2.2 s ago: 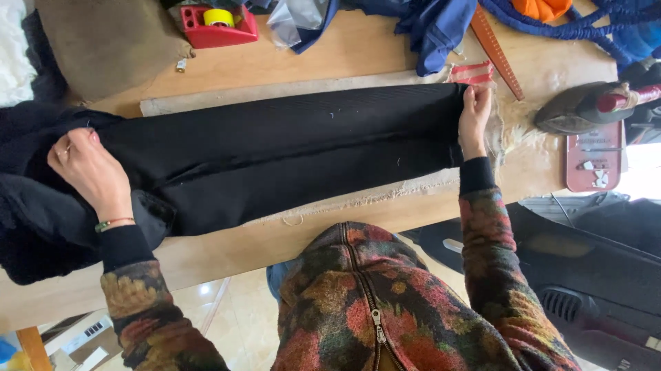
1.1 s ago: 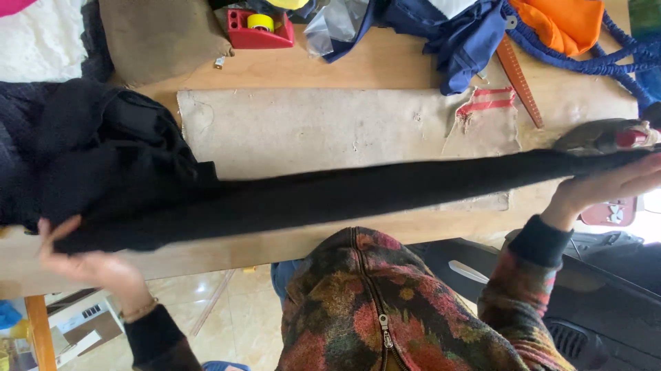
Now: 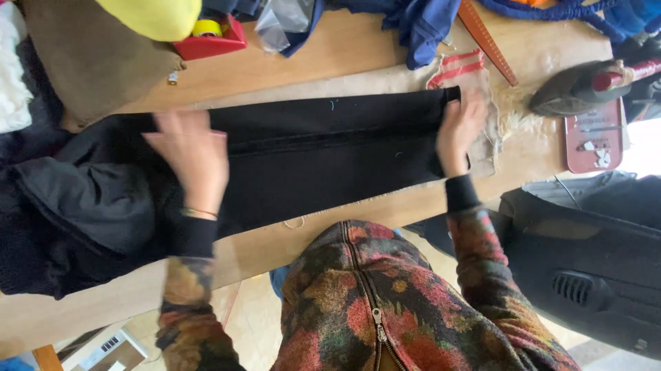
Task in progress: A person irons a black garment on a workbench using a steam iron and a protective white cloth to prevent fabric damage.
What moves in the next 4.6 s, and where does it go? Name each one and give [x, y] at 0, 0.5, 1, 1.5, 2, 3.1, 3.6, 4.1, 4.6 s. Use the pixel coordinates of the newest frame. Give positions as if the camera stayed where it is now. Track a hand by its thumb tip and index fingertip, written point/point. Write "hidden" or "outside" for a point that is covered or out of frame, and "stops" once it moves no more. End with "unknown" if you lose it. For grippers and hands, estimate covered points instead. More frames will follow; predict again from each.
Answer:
black trousers: [243, 165] [235, 183] stops
white pressing cloth: outside outside outside outside outside outside [454, 27] [424, 129] [377, 174]
left hand: [218, 125]/[197, 104] [214, 167]/[194, 142] [346, 167]/[326, 138] [255, 158]/[233, 141] [276, 155]/[260, 152] [220, 152]/[191, 158] [342, 153]/[319, 135] [350, 145]/[371, 128] [358, 171]/[364, 169]
right hand: [454, 101]/[467, 87] [412, 152]/[427, 125] [360, 164]/[370, 134] [409, 159]/[417, 129] [431, 98]/[431, 84] outside [507, 24]/[513, 10] [417, 213]/[402, 193] [394, 178]/[400, 147]

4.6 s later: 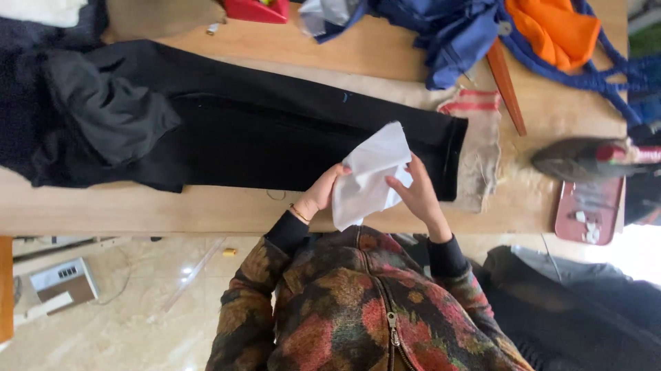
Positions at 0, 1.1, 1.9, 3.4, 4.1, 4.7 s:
white pressing cloth: [372, 177] [313, 188] [322, 183] [396, 217] [385, 144] [379, 141]
left hand: [354, 166]/[361, 168] [283, 190]/[285, 153] [387, 222]/[390, 212] [315, 208]/[317, 214] [328, 89]/[331, 87] [383, 154]/[385, 126]
right hand: [384, 178]/[399, 152] [384, 217]/[390, 215] [364, 225]/[382, 181] [488, 261]/[485, 240] [464, 100]/[468, 92] [435, 151]/[455, 134]

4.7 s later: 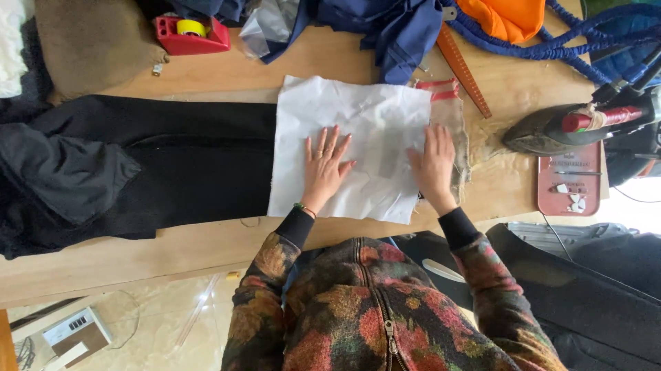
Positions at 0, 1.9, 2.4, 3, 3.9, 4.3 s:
white pressing cloth: [349, 149] [367, 151] stops
steam iron with red handle: [560, 130] [560, 130] [560, 130] [565, 130] [376, 153] [346, 152]
navy blue fabric: [401, 36] hidden [382, 8] stops
left hand: [354, 163]/[350, 135] [389, 171]/[387, 141] [396, 139]/[393, 111] [406, 176]/[402, 145] [272, 155]/[254, 135] [211, 150]/[186, 135]

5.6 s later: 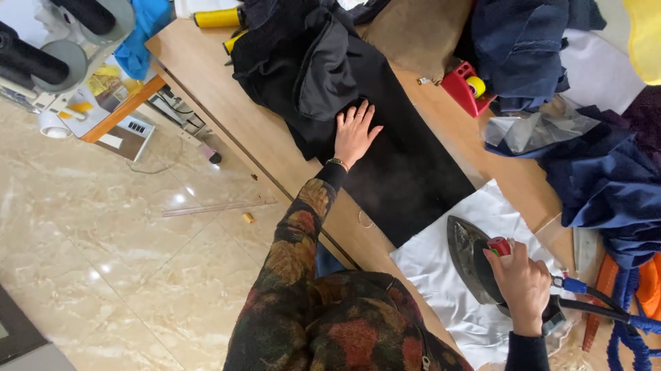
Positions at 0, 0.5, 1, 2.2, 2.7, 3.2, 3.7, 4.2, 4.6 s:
steam iron with red handle: [487, 263] [492, 260] [490, 252] [500, 252] [555, 286] [557, 286] [523, 316] [510, 279] [492, 246]
right hand: [487, 253]/[517, 252] [486, 254]/[515, 245] [478, 244]/[505, 245] [488, 244]/[511, 246] [543, 274]/[571, 271] [553, 274]/[574, 280] [499, 321]/[524, 316] [490, 277]/[518, 279] [477, 239]/[503, 246]

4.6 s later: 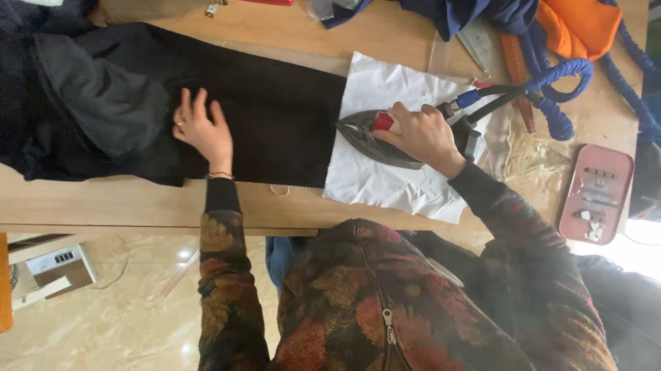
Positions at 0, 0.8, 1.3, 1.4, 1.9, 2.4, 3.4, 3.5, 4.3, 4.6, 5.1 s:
white pressing cloth: [401, 139] [408, 137] [300, 123] stops
steam iron with red handle: [385, 136] [402, 165] [340, 139] [320, 135] [283, 125] [273, 124] [239, 110] [237, 110] [308, 127] [309, 127] [301, 118]
left hand: [217, 105]/[207, 92] [351, 93]/[345, 98] [216, 86]/[211, 91] [222, 93]/[211, 89] [211, 112]/[211, 97] [192, 110]/[191, 90] [213, 178]/[210, 172] [217, 174]/[213, 168] [252, 163]/[250, 158] [257, 166]/[256, 160] [260, 168]/[258, 161]
right hand: [375, 136]/[400, 121] [401, 168]/[418, 138] [336, 135]/[347, 103] [314, 131]/[327, 101] [275, 119]/[290, 89] [261, 114]/[281, 86] [227, 98]/[247, 71] [221, 93]/[243, 69] [295, 123]/[314, 94] [291, 117]/[311, 88] [280, 102]/[300, 76]

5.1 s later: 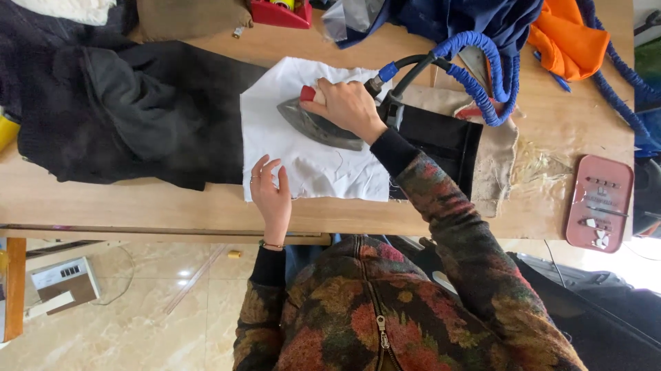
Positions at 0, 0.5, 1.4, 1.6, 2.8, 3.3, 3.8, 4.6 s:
steam iron with red handle: [324, 120] [355, 171] [606, 186] [597, 182] [586, 177] stops
left hand: [281, 169]/[280, 162] [296, 170]/[294, 162] [368, 187]/[357, 163] [364, 184]/[355, 176] unknown
right hand: [303, 107]/[321, 85] [332, 173]/[342, 147] [629, 182]/[629, 183] [622, 181]/[627, 173] [403, 117]/[409, 100] [440, 135]/[449, 126] [450, 138]/[461, 114] [474, 153]/[480, 149]

